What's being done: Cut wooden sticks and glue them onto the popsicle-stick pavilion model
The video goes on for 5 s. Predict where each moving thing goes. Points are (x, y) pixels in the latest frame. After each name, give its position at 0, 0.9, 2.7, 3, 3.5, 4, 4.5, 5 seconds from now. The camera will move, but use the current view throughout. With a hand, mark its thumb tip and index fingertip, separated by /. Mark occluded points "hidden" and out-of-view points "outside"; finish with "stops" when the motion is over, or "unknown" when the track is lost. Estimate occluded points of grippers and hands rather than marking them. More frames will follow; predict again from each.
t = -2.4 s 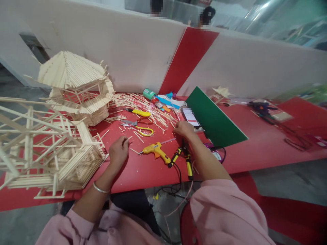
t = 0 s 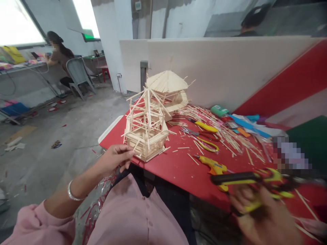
black and yellow snips: (266, 180) (200, 168) (147, 188) stops
thin wooden stick: (134, 148) (129, 144) (124, 134) stops
left hand: (136, 151)/(133, 157) (132, 150)/(130, 155) (121, 136)/(120, 142) (121, 136)/(122, 141) (121, 137)/(122, 142) stops
right hand: (245, 183)/(241, 184) (188, 176)/(179, 166) (144, 203)/(136, 185) (145, 207)/(137, 185) (147, 218)/(140, 197) (148, 226)/(144, 204) (146, 222)/(138, 200) (145, 211)/(136, 193)

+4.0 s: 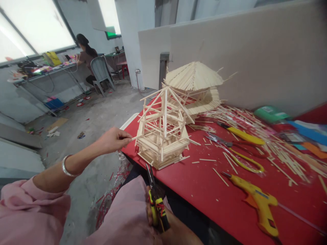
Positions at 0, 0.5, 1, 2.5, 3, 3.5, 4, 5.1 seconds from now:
black and yellow snips: (156, 203) (155, 203) (155, 201) (214, 230) (221, 220) (221, 209) (217, 209) (216, 212)
thin wooden stick: (135, 137) (135, 138) (135, 138) (224, 208) (229, 202) (224, 192) (219, 187) (218, 191)
left hand: (130, 141)/(132, 146) (129, 142)/(131, 146) (129, 142)/(132, 147) (218, 208)/(198, 212) (226, 194)/(204, 203) (222, 185)/(199, 190) (215, 179)/(198, 188) (214, 187)/(194, 190)
right hand: outside/(151, 218) (152, 244)/(145, 212) (152, 228)/(144, 202) outside/(197, 214) outside/(207, 204) (206, 232)/(212, 200) (206, 237)/(205, 196) (210, 235)/(213, 203)

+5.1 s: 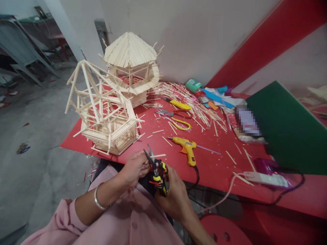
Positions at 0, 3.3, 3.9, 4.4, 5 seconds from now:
yellow hot glue gun: (186, 144) hidden (102, 131) stops
black and yellow snips: (157, 172) (151, 115) stops
thin wooden stick: (158, 156) (69, 132) (65, 137) (67, 136) (64, 137)
left hand: (154, 154)/(144, 162) (63, 137)/(71, 138) (58, 142)/(67, 143) (60, 139)/(68, 139) (57, 140)/(64, 141)

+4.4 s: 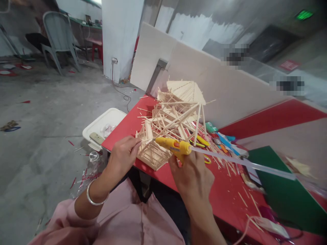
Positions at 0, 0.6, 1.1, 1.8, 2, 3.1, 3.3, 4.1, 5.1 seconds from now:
yellow hot glue gun: (175, 146) (174, 145) (172, 146) (170, 148) (170, 146) (199, 177) (204, 180) stops
thin wooden stick: (146, 142) (145, 142) (144, 142) (145, 143) (146, 142) (152, 142) (153, 141) (154, 141) (146, 142)
left hand: (140, 142)/(144, 144) (139, 143)/(143, 145) (139, 143)/(143, 145) (139, 144)/(144, 146) (140, 145)/(145, 146) (149, 143)/(150, 145) (149, 143)/(150, 145) (152, 140)/(151, 149) (145, 144)/(150, 141)
right hand: (176, 155)/(182, 151) (177, 154)/(180, 150) (175, 157)/(178, 154) (174, 158)/(177, 155) (174, 156)/(180, 152) (207, 180)/(211, 174) (184, 175)/(183, 170) (162, 178)/(160, 159) (148, 159)/(147, 138)

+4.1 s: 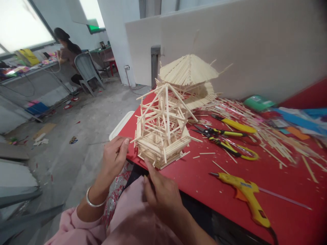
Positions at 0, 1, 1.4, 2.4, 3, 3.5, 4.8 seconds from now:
thin wooden stick: (207, 153) (207, 153) (207, 153) (207, 153) (207, 153) (207, 153) (212, 166)
left hand: (128, 140)/(132, 148) (128, 144)/(133, 140) stops
right hand: (148, 177)/(144, 158) (138, 158)/(136, 137) (138, 158)/(136, 138) (137, 158)/(135, 138) (137, 159)/(135, 138) (140, 168)/(136, 146) (224, 175)/(217, 179)

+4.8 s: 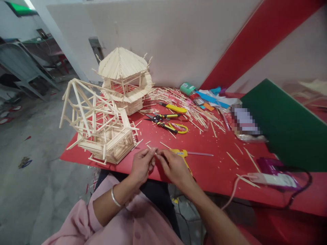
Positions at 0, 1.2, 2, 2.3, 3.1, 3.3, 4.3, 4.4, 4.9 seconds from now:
yellow hot glue gun: (180, 154) (174, 160) (162, 178) (191, 194) (152, 177) (152, 176) (164, 177) (170, 177) (190, 160)
stick pavilion model with open roof frame: (100, 127) (100, 127) (124, 130) (134, 131) stops
thin wooden stick: (150, 148) (76, 162) (109, 184) (126, 197) (105, 144) (106, 143) (101, 145) (98, 144) (142, 188)
left hand: (155, 147)/(158, 153) (77, 161)/(85, 166) unknown
right hand: (159, 153)/(157, 157) (161, 168)/(166, 172) (165, 189)/(164, 183) (184, 194)/(184, 184) (156, 182)/(160, 179) (155, 182)/(158, 179) (171, 181)/(173, 180) (176, 181)/(178, 181) (200, 158)/(203, 159)

